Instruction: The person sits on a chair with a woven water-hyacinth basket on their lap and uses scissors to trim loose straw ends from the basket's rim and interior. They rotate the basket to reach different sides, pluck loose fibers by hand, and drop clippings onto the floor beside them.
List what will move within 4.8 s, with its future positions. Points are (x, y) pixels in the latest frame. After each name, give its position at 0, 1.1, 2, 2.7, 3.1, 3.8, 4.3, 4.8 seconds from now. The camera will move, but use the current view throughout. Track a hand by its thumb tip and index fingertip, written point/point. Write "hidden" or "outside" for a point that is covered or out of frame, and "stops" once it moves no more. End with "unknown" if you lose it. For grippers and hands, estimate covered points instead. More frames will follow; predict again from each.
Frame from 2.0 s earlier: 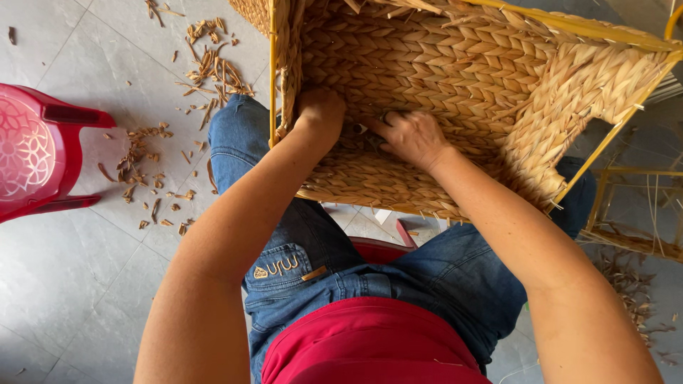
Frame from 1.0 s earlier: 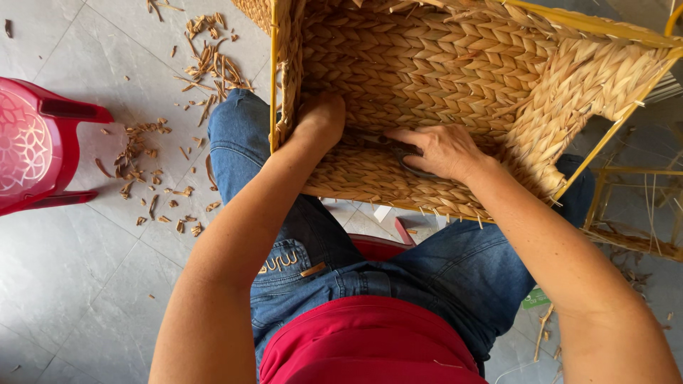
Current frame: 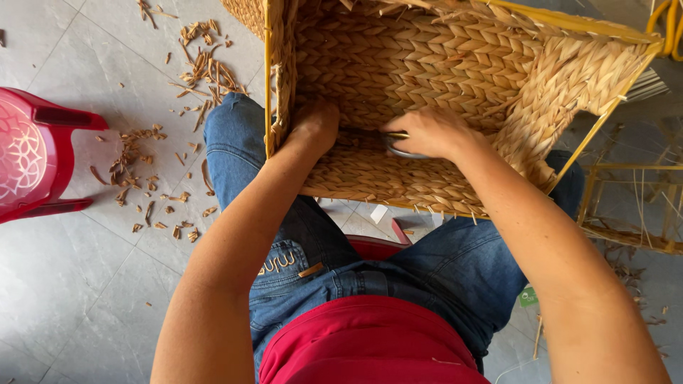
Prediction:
woven basket with yellow wire rim: (440, 98) (429, 98) (422, 97) (428, 100) (429, 98) (414, 100) (412, 103) (402, 104)
large metal scissors: (391, 141) (459, 141) (419, 162) (391, 152) (387, 151) (511, 164) (591, 207) (465, 194)
left hand: (328, 120)/(330, 120) (343, 133)/(349, 133) (345, 139)/(359, 138) (334, 130)/(343, 130) (336, 118)/(338, 115) (389, 138)/(400, 132) (361, 100)/(371, 84) (393, 146)/(389, 145)
right hand: (392, 153)/(387, 136) (460, 174)/(470, 131) (426, 174)/(417, 145) (400, 167)/(386, 140) (396, 166)/(381, 143) (503, 182)/(514, 146) (576, 235)/(583, 195) (471, 223)/(473, 181)

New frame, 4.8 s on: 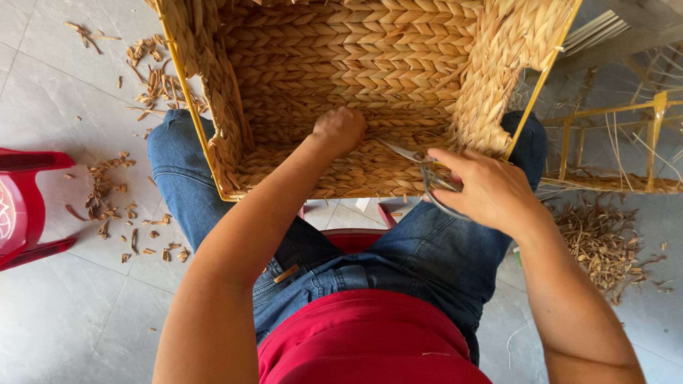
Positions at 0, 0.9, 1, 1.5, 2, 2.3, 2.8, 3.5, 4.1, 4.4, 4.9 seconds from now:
woven basket with yellow wire rim: (357, 83) (362, 88) (363, 88) (365, 86) (367, 87) (370, 87) (374, 82) (382, 84) (379, 84) (378, 86) (348, 96)
large metal scissors: (425, 166) (408, 159) (407, 159) (406, 159) (416, 155) (409, 161) (410, 168) (309, 153) (303, 157) (302, 155) (316, 150)
left hand: (354, 129)/(351, 128) (358, 132)/(355, 132) (358, 132)/(356, 130) (361, 130)/(361, 131) (334, 108)/(316, 116) (326, 216)/(318, 169) (281, 172)/(278, 137) (274, 116)/(267, 112) (277, 118)/(269, 113) (279, 120)/(269, 115) (271, 76)/(259, 71)
right hand: (435, 196)/(432, 152) (415, 170)/(407, 151) (414, 171)/(405, 153) (412, 168)/(402, 153) (418, 182)/(416, 146) (415, 193)/(410, 150) (421, 204)/(413, 156) (308, 176)/(308, 143) (308, 166)/(301, 148) (310, 167)/(304, 148) (316, 170)/(317, 145)

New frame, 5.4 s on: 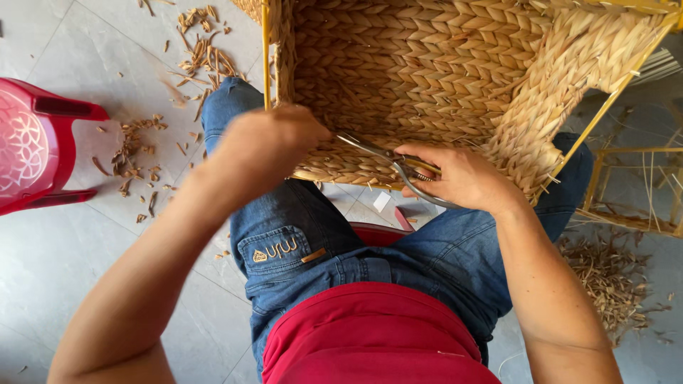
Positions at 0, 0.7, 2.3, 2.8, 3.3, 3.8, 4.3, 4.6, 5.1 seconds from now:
woven basket with yellow wire rim: (438, 85) (438, 85) hidden hidden (442, 103) (404, 84) stops
large metal scissors: (397, 162) (516, 145) (501, 293) (483, 290) (470, 227) (467, 222) (444, 189) (442, 189) (428, 177)
left hand: (299, 143)/(320, 134) (256, 116)/(241, 75) unknown
right hand: (410, 192)/(402, 151) (498, 175)/(526, 132) (494, 317)/(481, 284) (471, 313)/(488, 269) (458, 262)/(480, 222) (458, 260)/(477, 217) (436, 217)/(459, 178) (435, 208)/(458, 176) (422, 196)/(443, 167)

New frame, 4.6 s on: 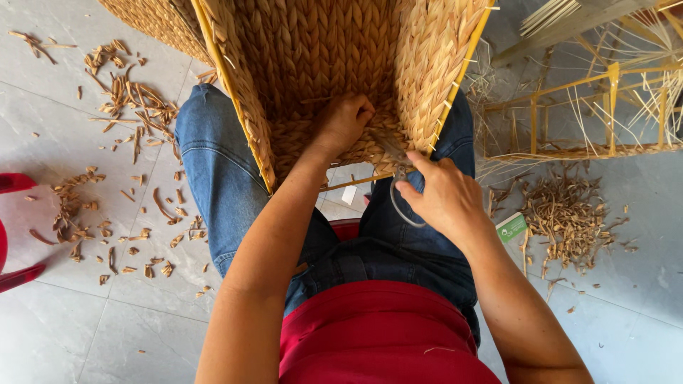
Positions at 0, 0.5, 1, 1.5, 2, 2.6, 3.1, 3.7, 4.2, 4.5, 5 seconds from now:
large metal scissors: (400, 166) (385, 158) (378, 156) (375, 159) (404, 182) (375, 153) (371, 149) (377, 153) (386, 145) stops
left hand: (369, 114)/(368, 112) (368, 114)/(367, 112) (367, 113)/(366, 111) (371, 115)/(369, 114) (326, 89)/(324, 83) (330, 110)/(321, 107) (346, 103)/(340, 102) (317, 72)/(320, 72) (322, 107)/(323, 110) (308, 106)/(307, 108) (311, 80)/(311, 82)
right hand: (398, 187)/(412, 151) (383, 178)/(397, 145) (378, 170)/(387, 141) (376, 172)/(388, 139) (399, 214)/(409, 169) (374, 172)/(385, 136) (368, 164)/(379, 136) (379, 170)/(382, 141) (388, 164)/(394, 137) stops

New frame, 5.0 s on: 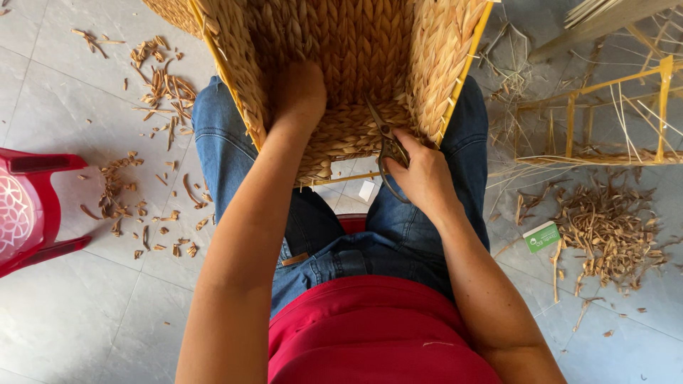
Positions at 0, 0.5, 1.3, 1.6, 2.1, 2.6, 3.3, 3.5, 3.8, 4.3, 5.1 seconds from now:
large metal scissors: (387, 139) (393, 129) (392, 129) (372, 148) (358, 130) (359, 131) (357, 126) (356, 126) (365, 130) (363, 148) (364, 147)
left hand: (315, 72)/(316, 74) (328, 84)/(334, 81) (326, 94)/(315, 92) (319, 99)/(319, 95) (321, 99)/(319, 98) (325, 96)/(322, 95) (324, 97)/(324, 95) (326, 87)/(322, 88) (310, 73)/(302, 44) (316, 104)/(318, 104) (315, 79)/(316, 77)
right hand: (385, 160)/(395, 130) (390, 152)/(402, 124) (383, 153)/(398, 121) (374, 168)/(381, 134) (363, 152)/(370, 125) (365, 149)/(371, 126) (364, 145)/(366, 120) (362, 146)/(367, 129) (365, 155)/(381, 132) (358, 179)/(372, 140) (362, 169)/(367, 137)

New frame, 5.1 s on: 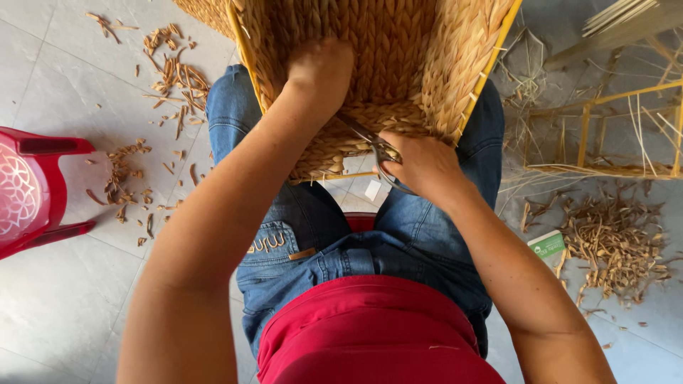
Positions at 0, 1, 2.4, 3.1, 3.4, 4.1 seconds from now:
woven basket with yellow wire rim: (365, 73) (362, 76) (362, 73) (361, 68) (359, 73) (334, 45)
large metal scissors: (380, 147) (349, 160) (400, 160) (476, 162) (474, 166) (483, 162)
left hand: (332, 75)/(333, 73) (320, 114)/(318, 112) (330, 88)/(330, 92) (375, 175)/(369, 146) (364, 183)/(365, 176) (348, 125)/(349, 127)
right hand: (377, 170)/(383, 138) (354, 186)/(355, 148) (391, 179)/(402, 147) (464, 187)/(465, 151) (464, 191)/(466, 154) (472, 185)/(473, 150)

